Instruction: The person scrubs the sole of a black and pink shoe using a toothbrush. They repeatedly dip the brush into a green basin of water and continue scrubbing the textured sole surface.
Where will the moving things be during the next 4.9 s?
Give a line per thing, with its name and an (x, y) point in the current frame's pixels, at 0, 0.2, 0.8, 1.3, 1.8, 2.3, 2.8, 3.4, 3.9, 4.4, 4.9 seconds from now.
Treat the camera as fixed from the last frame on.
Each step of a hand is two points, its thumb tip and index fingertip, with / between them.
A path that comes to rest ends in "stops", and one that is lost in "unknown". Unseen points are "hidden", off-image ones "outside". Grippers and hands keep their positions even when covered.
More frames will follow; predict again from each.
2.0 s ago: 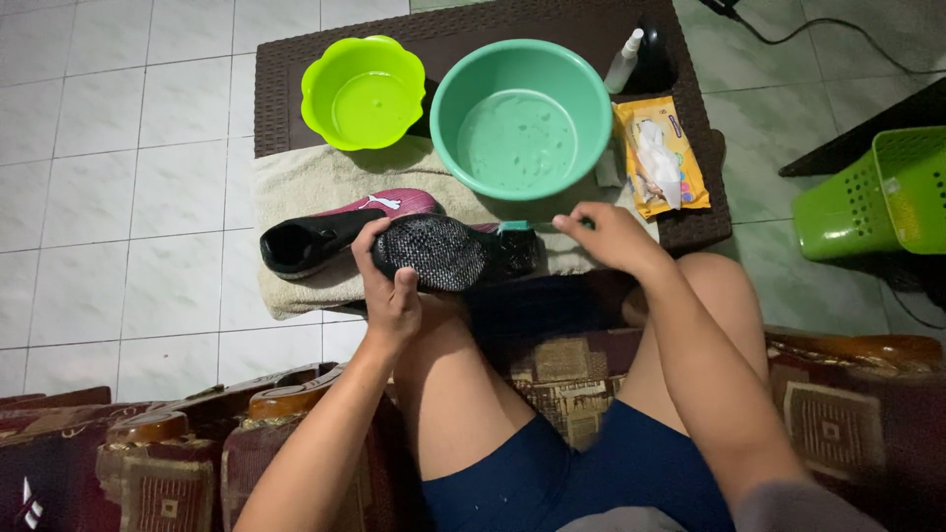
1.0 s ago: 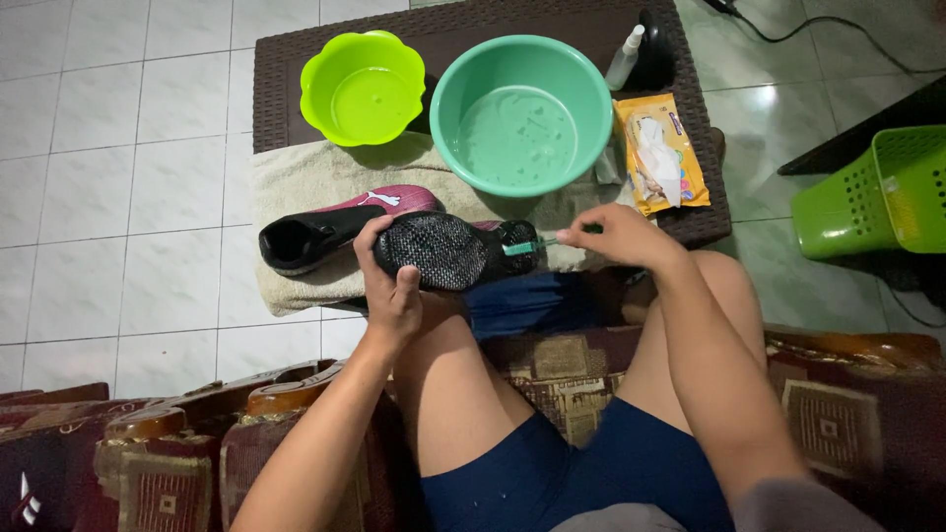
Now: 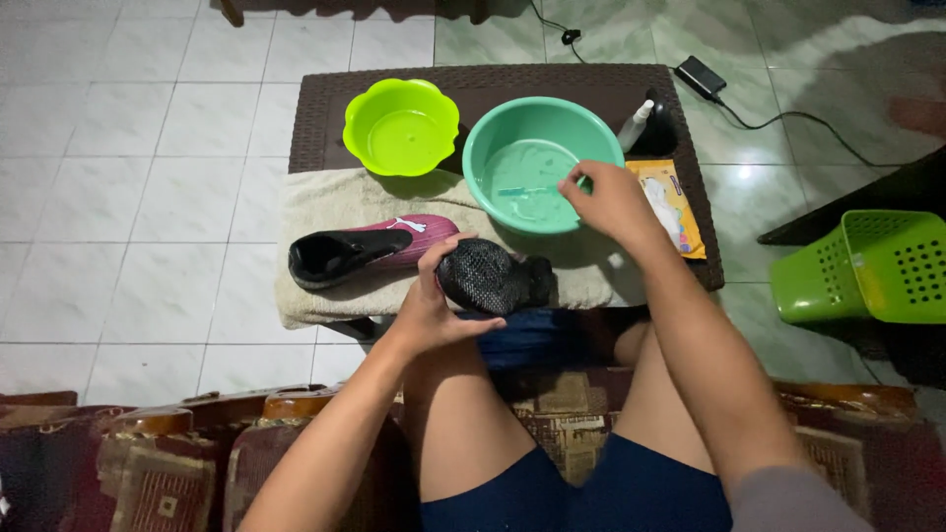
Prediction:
black and pink shoe: (494, 278) (495, 277) (497, 281) (500, 292) (495, 294) (488, 285) (489, 285) (497, 290) (496, 287) (505, 290) (511, 288)
green toothbrush: (544, 189) (541, 228) (559, 259) (513, 272) (516, 273) (503, 288) (516, 265) (547, 288) (540, 285) (521, 312) (554, 318)
left hand: (506, 323)/(459, 246) (508, 323)/(462, 246) (513, 322)/(467, 249) (521, 339)/(482, 245) (522, 339)/(484, 250) (512, 333)/(473, 243) (515, 329)/(472, 238) (518, 336)/(474, 254) (516, 333)/(471, 255) (523, 342)/(483, 262) (532, 339)/(491, 258)
right hand: (563, 188)/(567, 190) (549, 230)/(557, 246) (562, 255)/(577, 273) (515, 261)/(524, 277) (521, 261)/(529, 273) (508, 276)/(525, 286) (524, 254)/(530, 266) (563, 282)/(557, 310) (555, 281)/(546, 306) (531, 305)/(531, 323) (564, 320)/(557, 343)

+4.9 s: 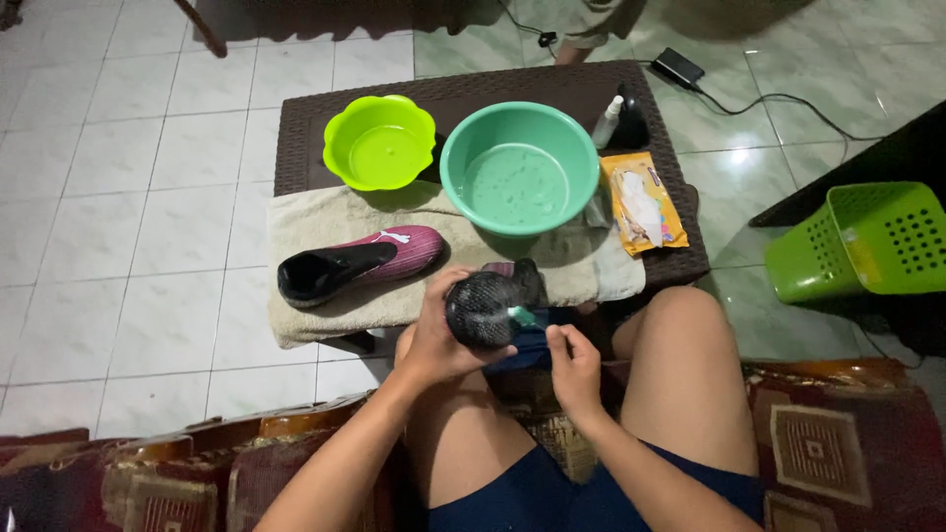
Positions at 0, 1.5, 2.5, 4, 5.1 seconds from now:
black and pink shoe: (491, 304) (475, 298) stops
green toothbrush: (542, 328) (526, 306) (504, 308) (518, 306) (535, 294)
left hand: (517, 353)/(467, 277) (498, 335)/(448, 269) (497, 341)/(450, 270) (496, 342)/(450, 266) (496, 343)/(442, 262)
right hand: (553, 329)/(548, 352) (538, 306)/(538, 318) (513, 308)/(522, 314) (524, 305)/(530, 315) (543, 287)/(549, 302)

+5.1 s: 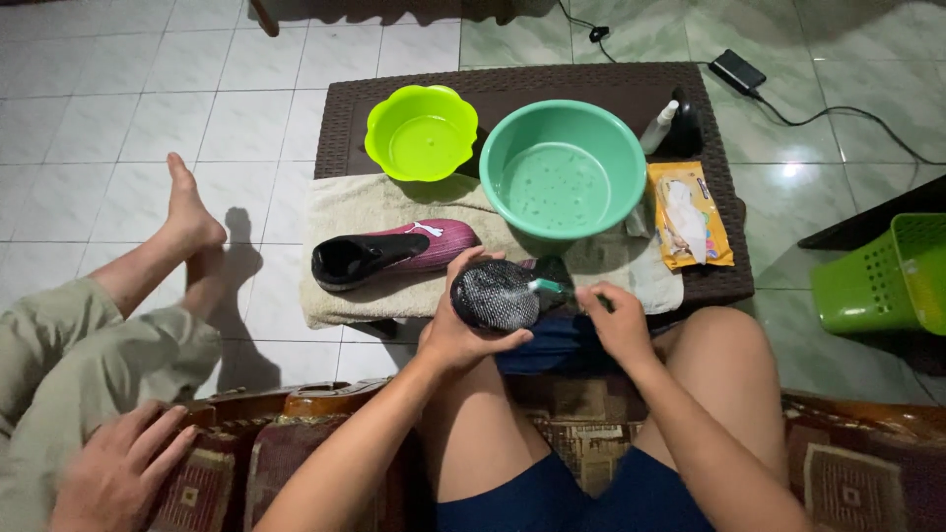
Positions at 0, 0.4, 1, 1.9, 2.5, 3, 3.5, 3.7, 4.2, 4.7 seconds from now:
black and pink shoe: (504, 293) (507, 301) (513, 302) (505, 297) (508, 311) (516, 307) stops
green toothbrush: (569, 293) (521, 297) (600, 220) (559, 258) (532, 297) (565, 305) (563, 329) (558, 326) (578, 319) (564, 326)
left hand: (526, 339)/(479, 252) (533, 346)/(495, 260) (533, 350)/(499, 264) (527, 345)/(485, 261) (535, 359)/(500, 271) (540, 360)/(505, 272) (542, 365)/(513, 278) (537, 359)/(498, 272) stops
right hand: (578, 286)/(582, 302) (527, 287)/(539, 296) (606, 221)/(630, 229) (572, 252)/(575, 260) (543, 293)/(543, 300) (579, 304)/(572, 315) (580, 319)/(576, 336) (567, 322)/(570, 333) (590, 315)/(584, 331) (573, 320)/(566, 339)

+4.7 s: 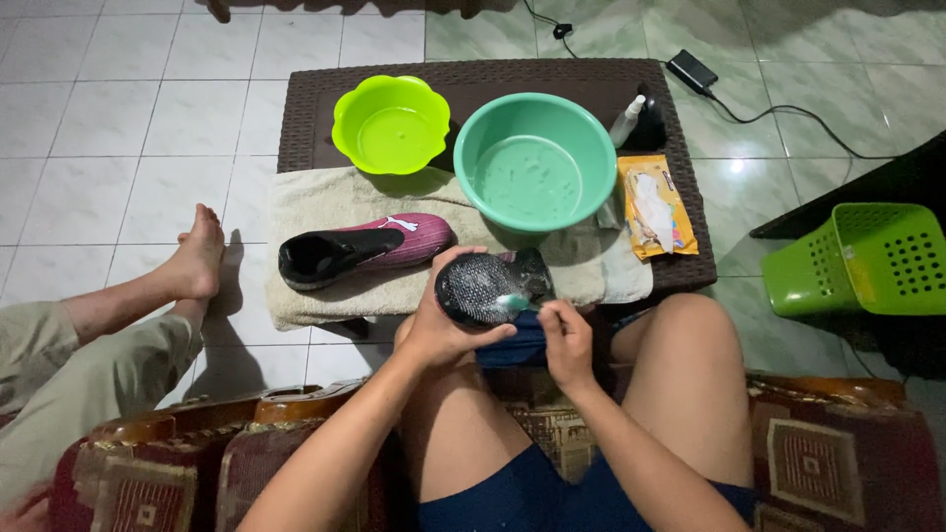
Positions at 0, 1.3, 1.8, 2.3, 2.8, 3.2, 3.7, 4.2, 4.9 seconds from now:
green toothbrush: (535, 307) (548, 311) (543, 300) (537, 291) (528, 307) (548, 294) (541, 296) (501, 306) (483, 309)
left hand: (510, 332)/(467, 248) (511, 330)/(468, 252) (508, 330)/(458, 253) (511, 343)/(471, 265) (503, 341)/(462, 261) (508, 342)/(467, 260) (516, 346)/(481, 259) (507, 341)/(475, 260) (497, 348)/(482, 262)
right hand: (544, 301)/(537, 320) (558, 313)/(549, 329) (550, 302)/(552, 313) (549, 293)/(542, 309) (541, 311)/(536, 332) (559, 301)/(555, 324) (554, 297)/(548, 321) (515, 307)/(515, 311) (500, 307)/(508, 304)

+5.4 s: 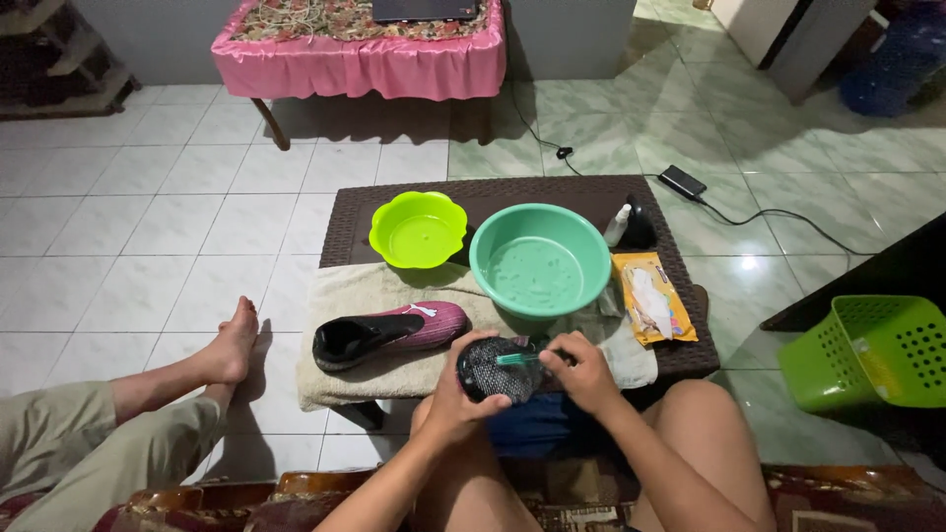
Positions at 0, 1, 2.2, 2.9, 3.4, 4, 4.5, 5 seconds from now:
green toothbrush: (534, 358) (554, 279) (534, 342) (535, 345) (541, 344) (534, 351) (548, 347) (542, 340)
right hand: (537, 350)/(547, 361) (578, 286)/(570, 277) (543, 338)/(544, 346) (543, 332)/(560, 357) (547, 338)/(570, 365) (536, 340)/(559, 367) (553, 338)/(564, 359) (550, 328)/(576, 356)

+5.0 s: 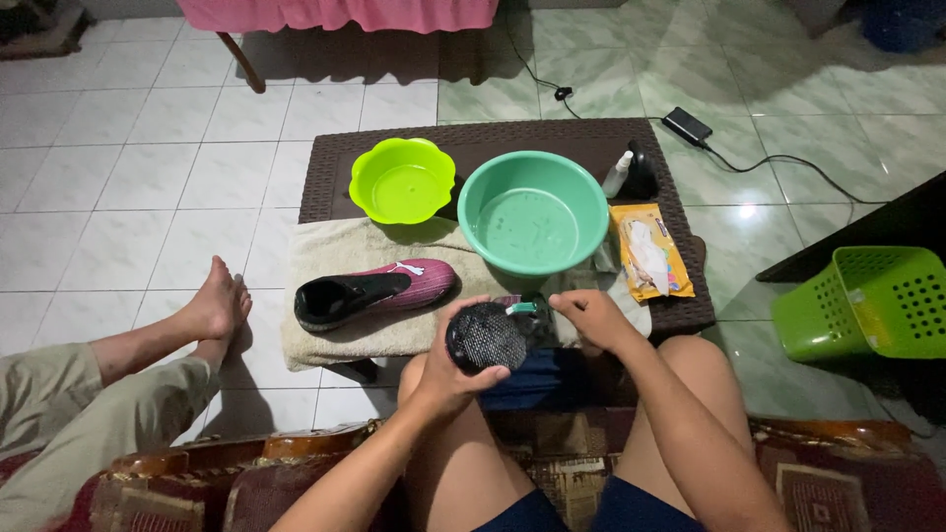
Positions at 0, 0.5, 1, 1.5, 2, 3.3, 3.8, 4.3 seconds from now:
black and pink shoe: (494, 334) (495, 338) (494, 341) (491, 334) (495, 334) (495, 332) (479, 320) (478, 319)
green toothbrush: (542, 306) (524, 319) (521, 324) (540, 319) (539, 311) (527, 307) (509, 332) (540, 318)
left hand: (506, 376)/(470, 301) (511, 382)/(472, 304) (511, 375)/(478, 306) (505, 372)/(467, 300) (504, 381)/(469, 301) (507, 379)/(474, 300) (491, 354)/(450, 288) (486, 352)/(445, 285)
right hand: (551, 294)/(578, 323) (529, 306)/(556, 331) (529, 316)/(561, 335) (541, 313)/(574, 332) (543, 299)/(576, 325) (532, 292)/(561, 319) (515, 321)/(537, 339) (543, 315)/(565, 330)

